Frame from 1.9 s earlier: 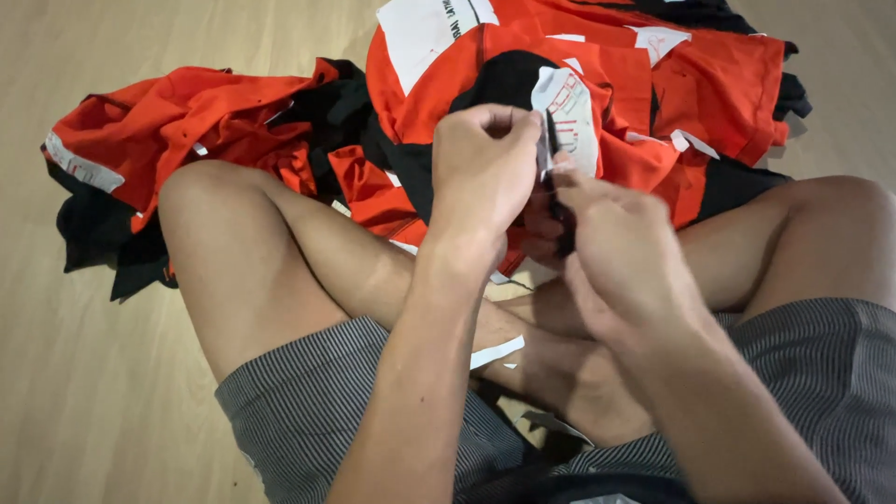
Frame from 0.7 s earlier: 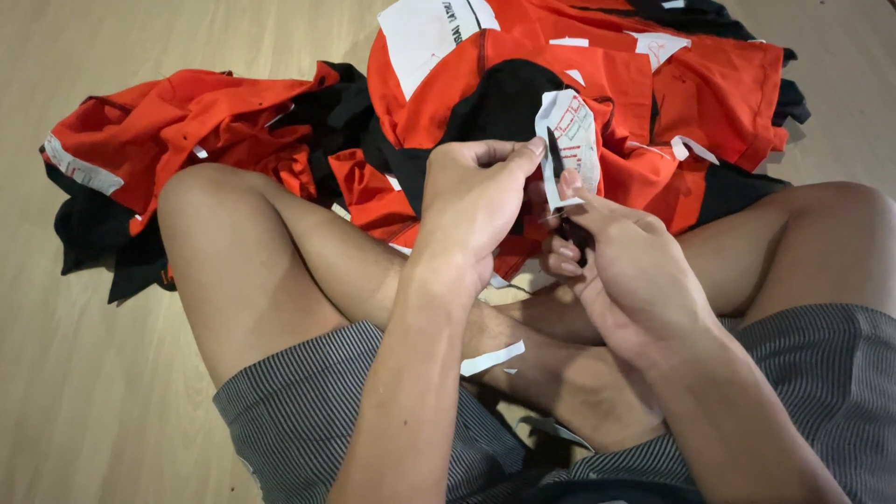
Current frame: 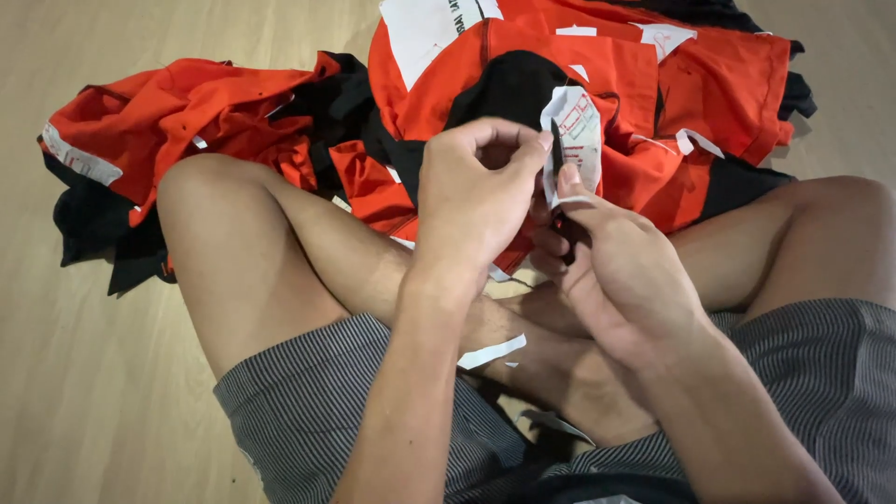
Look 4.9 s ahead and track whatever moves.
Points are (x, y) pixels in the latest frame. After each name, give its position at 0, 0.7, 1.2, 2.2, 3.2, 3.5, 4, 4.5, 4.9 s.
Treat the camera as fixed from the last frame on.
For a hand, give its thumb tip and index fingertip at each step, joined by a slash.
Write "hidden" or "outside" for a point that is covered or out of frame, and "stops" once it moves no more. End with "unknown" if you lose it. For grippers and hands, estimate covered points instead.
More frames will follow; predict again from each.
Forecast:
left hand: (541, 144)/(549, 159) (551, 126)/(554, 128) (544, 136)/(555, 157) (543, 148)/(551, 160) (536, 148)/(544, 152) (533, 149)/(541, 163) (535, 150)/(543, 159) (534, 157)/(544, 165) (547, 135)/(537, 168)
right hand: (571, 175)/(537, 186) (592, 181)/(561, 195) (588, 175)/(545, 195) (582, 170)/(540, 183) (585, 178)/(544, 183) (575, 177)/(538, 182) (571, 180)/(544, 183) (576, 181)/(546, 180) (576, 189)/(548, 191)

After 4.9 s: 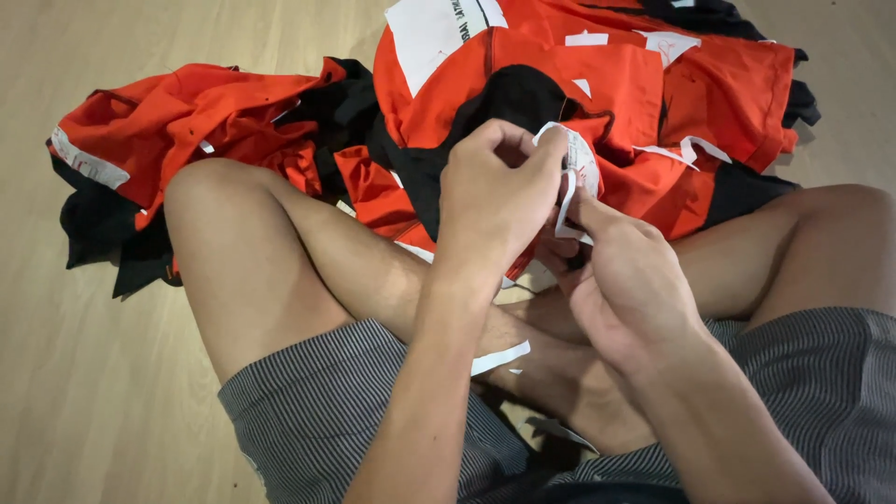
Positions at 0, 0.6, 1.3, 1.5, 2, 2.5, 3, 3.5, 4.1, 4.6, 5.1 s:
black thread snips: (567, 207) (562, 206) (671, 181) (652, 167) (634, 155) (640, 147) (637, 145) (630, 166) (651, 166) (636, 168) (633, 184)
red and black shirt with white patches: (574, 120) (578, 118) (574, 118) (575, 118) (577, 121) (576, 124) (576, 123) (575, 122) (577, 124) (577, 126) (577, 146)
left hand: (553, 140)/(543, 173) (535, 153)/(546, 176) (552, 158)/(551, 157) (557, 170)/(560, 169) (520, 119)/(525, 118) (529, 136)/(547, 134) (559, 155)/(556, 173) (522, 177)/(526, 179) (530, 158)/(533, 148) (537, 193)/(535, 171) (499, 276)/(504, 268)
right hand: (582, 194)/(554, 196) (571, 193)/(544, 194) (695, 174)/(611, 169) (596, 186)/(590, 175) (586, 164)/(574, 185) (610, 145)/(598, 170) (611, 139)/(597, 160) (583, 172)/(581, 175) (606, 182)/(591, 167) (578, 193)/(581, 181) (564, 222)/(592, 222)

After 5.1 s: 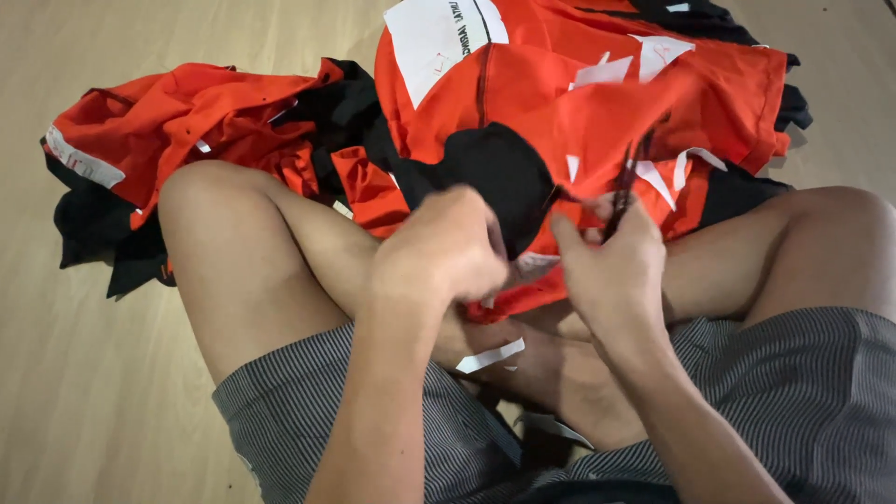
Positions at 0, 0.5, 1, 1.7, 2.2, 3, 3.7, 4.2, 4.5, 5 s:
black thread snips: (626, 185) (702, 197) (702, 165) (728, 149) (728, 131) (741, 118) (736, 128) (682, 175) (681, 167) (677, 180)
left hand: (494, 274)/(499, 267) (557, 234)/(567, 216) (604, 133)/(555, 148) (575, 108)/(558, 111) (504, 118)/(514, 121) (559, 164)/(520, 133) (561, 158)/(526, 137) (537, 183)/(538, 173) (534, 182)/(534, 186) (548, 187)/(560, 171)
right hand: (558, 222)/(586, 222) (658, 176)/(638, 219) (641, 146)/(664, 155) (636, 150)/(675, 159) (630, 138)/(644, 123) (645, 171)/(693, 147) (603, 179)/(673, 149) (587, 183)/(633, 195) (589, 188)/(629, 190) (598, 180)/(609, 184)

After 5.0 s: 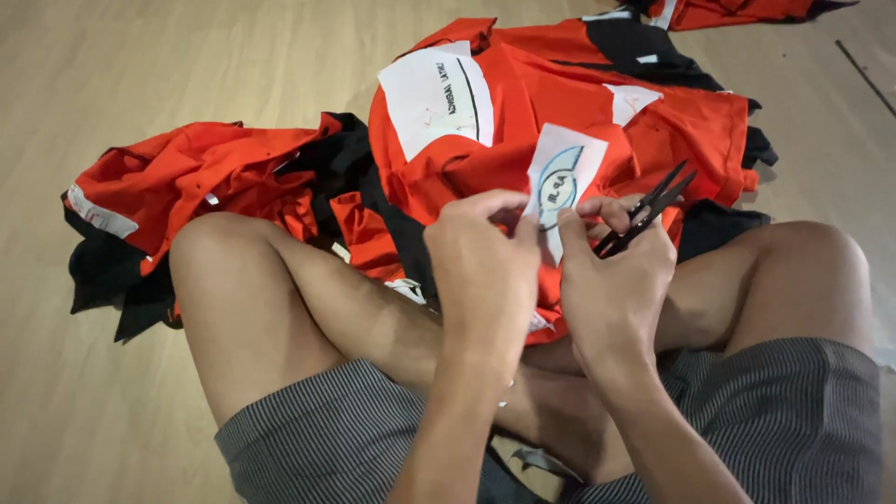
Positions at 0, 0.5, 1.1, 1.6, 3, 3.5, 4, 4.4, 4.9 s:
black thread snips: (644, 213) (656, 209) (564, 251) (557, 253) (560, 253) (560, 256) (558, 253) (554, 252) (572, 264)
left hand: (527, 221)/(538, 207) (528, 216)/(534, 204) (524, 183)/(525, 169) (537, 185)/(538, 183) (541, 205)/(548, 208) (543, 211)/(547, 213) (535, 218)/(543, 220) (528, 199)/(529, 206) (521, 193)/(516, 193)
right hand: (574, 213)/(584, 217) (580, 202)/(587, 204) (586, 230)/(544, 252) (572, 237)/(540, 258) (576, 240)/(536, 255) (574, 242)/(541, 260) (570, 242)/(540, 258) (562, 247)/(541, 283) (579, 244)/(557, 271)

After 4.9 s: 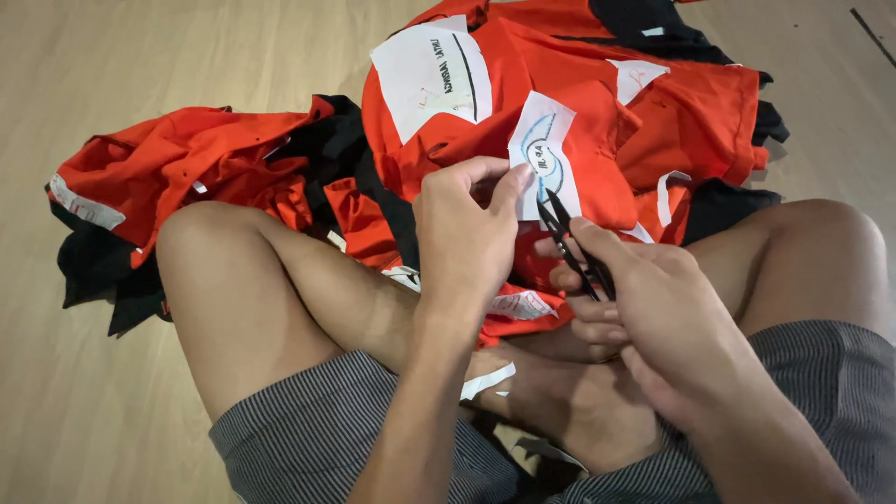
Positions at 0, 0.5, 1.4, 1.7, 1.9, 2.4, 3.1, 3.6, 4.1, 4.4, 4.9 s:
black thread snips: (575, 249) (578, 233) (580, 166) (568, 198) (569, 225) (568, 227) (562, 228) (569, 236) stops
left hand: (521, 174)/(516, 175) (521, 177)/(514, 186) (515, 161)/(522, 166) (507, 161)/(516, 162) (509, 154)/(516, 156) (515, 157)/(519, 159) (516, 178)/(513, 173) (518, 187)/(514, 168) (523, 191)/(524, 172) (525, 193)/(527, 170) (531, 202)/(529, 182)
right hand: (583, 228)/(560, 257) (589, 210)/(558, 249) (598, 160)/(543, 168) (573, 190)/(535, 194) (577, 202)/(536, 223) (572, 197)/(543, 227) (577, 207)/(550, 234) (582, 210)/(559, 226) (580, 216)/(558, 226) stops

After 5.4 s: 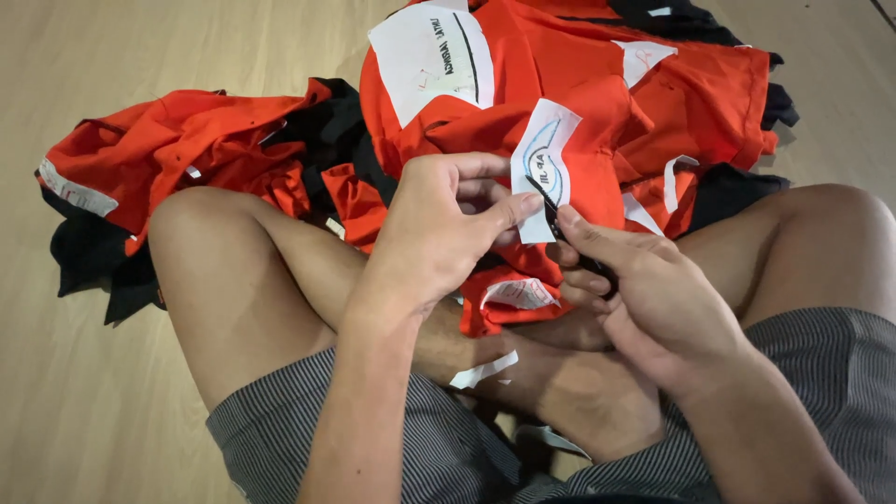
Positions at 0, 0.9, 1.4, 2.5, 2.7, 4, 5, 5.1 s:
black thread snips: (570, 238) (567, 237) (566, 234) (549, 244) (549, 243) (589, 193) (663, 118) (672, 118)
left hand: (531, 205)/(523, 174) (534, 213)/(517, 170) (543, 215)/(520, 186) (500, 183)/(512, 204) (501, 186)/(515, 207) (495, 142)/(495, 190) (512, 156)/(517, 147) (510, 151)/(512, 149)
right hand: (575, 215)/(557, 234) (573, 214)/(546, 235) (575, 211)/(562, 240) (554, 223)/(528, 241) (555, 222)/(527, 234) (549, 205)/(565, 239) (609, 152)/(613, 126) (618, 145)/(623, 112)

